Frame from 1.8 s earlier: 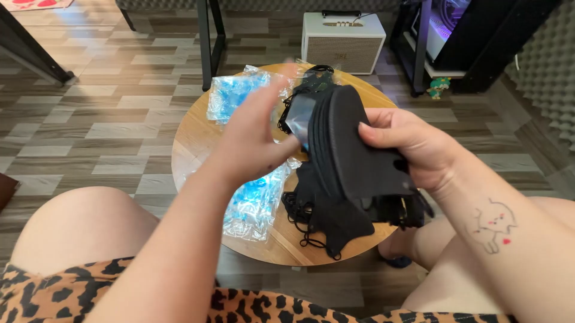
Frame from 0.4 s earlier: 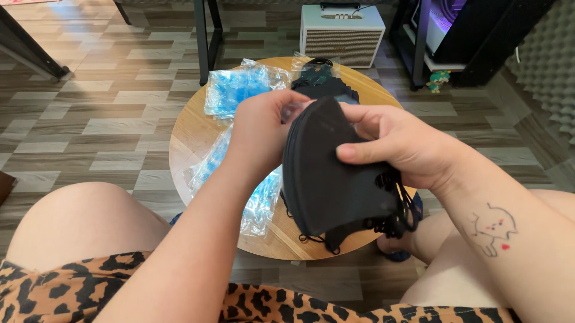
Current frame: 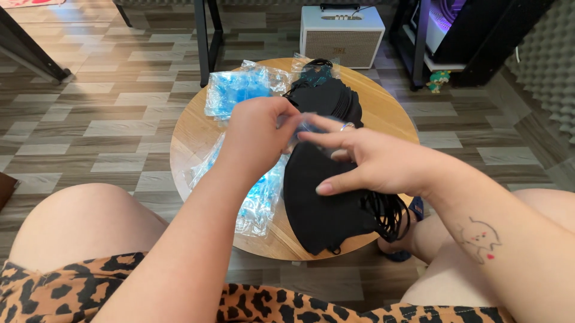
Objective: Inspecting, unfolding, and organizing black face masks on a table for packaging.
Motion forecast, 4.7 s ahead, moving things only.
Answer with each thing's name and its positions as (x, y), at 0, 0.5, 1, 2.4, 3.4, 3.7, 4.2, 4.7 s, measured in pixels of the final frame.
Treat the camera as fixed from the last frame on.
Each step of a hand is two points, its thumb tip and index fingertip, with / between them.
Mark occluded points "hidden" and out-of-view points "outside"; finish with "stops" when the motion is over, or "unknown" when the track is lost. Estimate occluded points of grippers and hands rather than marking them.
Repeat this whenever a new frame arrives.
stack of folded black masks: (328, 199) (331, 202) (338, 172) (369, 192) (392, 215) (392, 200) (366, 159) (358, 141)
clear plastic bag: (307, 131) (307, 135) (303, 111) (274, 98) (310, 184) (310, 181) (301, 110) (344, 79)
left hand: (302, 116)/(299, 127) (300, 118)/(299, 131) (312, 142)/(308, 143) (233, 79)/(230, 95) (314, 159)/(318, 150) (301, 145)/(302, 150) (276, 88)/(271, 104) (315, 86)/(325, 82)
right hand: (321, 189)/(296, 134) (326, 192)/(303, 129) (334, 150)/(317, 103) (361, 176)/(324, 138) (380, 215)/(325, 188) (381, 198)/(329, 173) (356, 140)/(336, 137) (351, 122)/(320, 104)

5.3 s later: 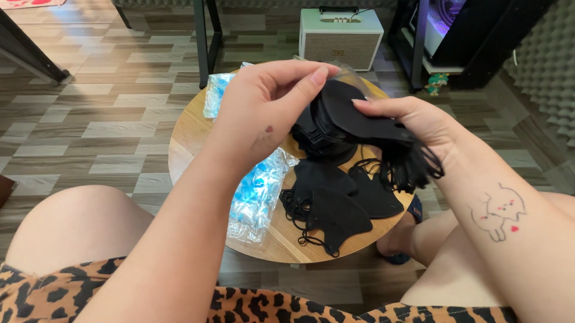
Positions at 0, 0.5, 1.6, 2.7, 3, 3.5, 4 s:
stack of folded black masks: (359, 121) (355, 117) (313, 102) (348, 75) (317, 79) (314, 111) (327, 102)
clear plastic bag: (343, 81) (323, 76) (322, 84) (355, 62) (314, 70) (317, 100) (334, 92)
left hand: (324, 75)/(340, 74) (357, 116)/(361, 112) (293, 34)/(312, 37) (299, 81)/(303, 94) (299, 86)/(298, 87) (284, 79)/(275, 83) (278, 87)/(274, 88)
right hand: (353, 107)/(346, 110) (354, 92)/(353, 104) (380, 86)/(377, 62) (364, 86)/(364, 88) (360, 88)/(351, 89) (329, 111)/(326, 102) (354, 100)/(354, 94)

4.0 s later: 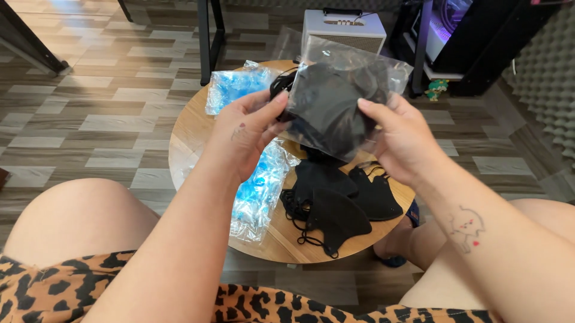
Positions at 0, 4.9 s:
left hand: (287, 87)/(281, 88) (271, 147)/(275, 150)

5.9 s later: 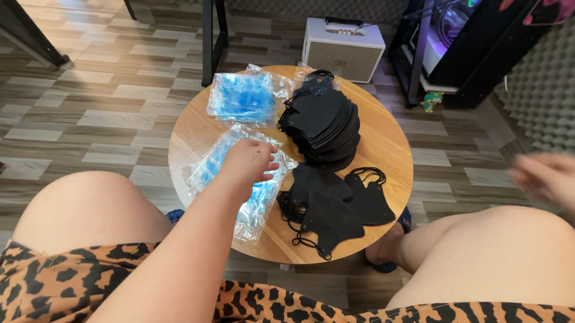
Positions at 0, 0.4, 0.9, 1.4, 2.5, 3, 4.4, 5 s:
black face mask: (331, 222) (331, 222) (328, 223) (316, 217) (290, 193) (266, 166) (315, 176) (252, 171)
black face mask: hidden hidden hidden (317, 179) (323, 188) (349, 167) (327, 176) hidden
left hand: (269, 147)/(274, 151) (272, 149)/(279, 152) (273, 151)/(276, 153) (312, 149)/(304, 162) (301, 169)/(300, 172) (251, 138)/(255, 141) (311, 136)/(319, 136) (250, 126)/(261, 132)
right hand: (498, 150)/(499, 154) (337, 213)/(355, 201) (339, 224)/(355, 217) (329, 200)/(334, 197) (332, 196)/(345, 175) (366, 153)/(366, 148) (324, 138)/(332, 141) (327, 106)/(379, 116)

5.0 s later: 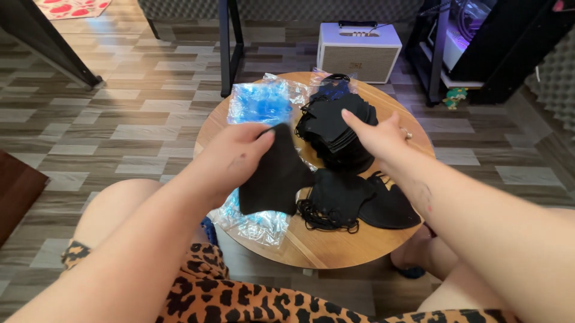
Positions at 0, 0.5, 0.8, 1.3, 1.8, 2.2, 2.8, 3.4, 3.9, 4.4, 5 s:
black face mask: (274, 175) (253, 167) (255, 166) (254, 163) (246, 157) (266, 162) (290, 166) (316, 172) (317, 176) (319, 186) (339, 168)
thick pile of black masks: (334, 124) (332, 125) (332, 125) (346, 117) (347, 198) (342, 202) (344, 221) stops
black face mask: hidden hidden hidden hidden hidden (350, 198) (356, 200) (331, 173) (332, 154) (328, 178) (348, 164)
left hand: (270, 132)/(280, 137) (235, 132)/(240, 133) (235, 131)/(241, 131) (234, 128)/(241, 130) (225, 123)/(232, 124) (247, 129)/(254, 131) (265, 134)/(269, 134) (305, 137)/(315, 135) (313, 142)/(332, 138) (317, 148)/(328, 152) (333, 156)/(325, 137)
right hand: (343, 109)/(397, 116) (335, 131)/(369, 131) (338, 133)/(371, 130) (362, 111)/(368, 121) (364, 193)/(364, 192) (368, 200)/(387, 179) (358, 211)/(379, 198) (336, 163)/(348, 162) (321, 182)/(329, 178) (331, 164)/(331, 155) (362, 142)/(355, 153)

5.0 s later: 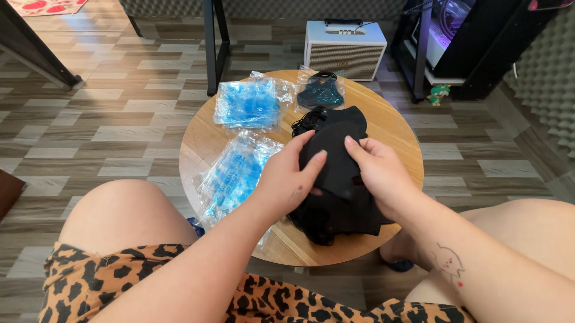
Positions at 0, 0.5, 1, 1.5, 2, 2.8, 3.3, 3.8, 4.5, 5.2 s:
black face mask: (328, 166) (329, 170) (322, 164) (287, 146) (291, 148) (326, 175) (330, 163) (330, 154) (329, 151) (273, 119)
black face mask: hidden hidden hidden (346, 195) (357, 166) (335, 158) (335, 159) (336, 152) (333, 149) hidden
black face mask: hidden hidden hidden hidden (358, 205) (359, 223) (365, 224) (376, 226) (320, 288) (320, 288)
left hand: (321, 154)/(313, 135) (315, 145)/(316, 135) (303, 140)/(306, 141) (264, 127)/(268, 131) (273, 131)/(276, 135) (318, 146)/(332, 142) (334, 155)/(340, 142) (309, 136)/(321, 130) (310, 142)/(309, 122) (253, 118)/(251, 105)
right hand: (349, 139)/(343, 150) (335, 142)/(328, 143) (345, 141)/(339, 154) (344, 203)/(360, 177) (365, 147)/(375, 153) (329, 141)/(336, 160) (339, 128)/(334, 151) (344, 130)/(351, 115) (351, 128)/(346, 130) (345, 200)/(356, 176)

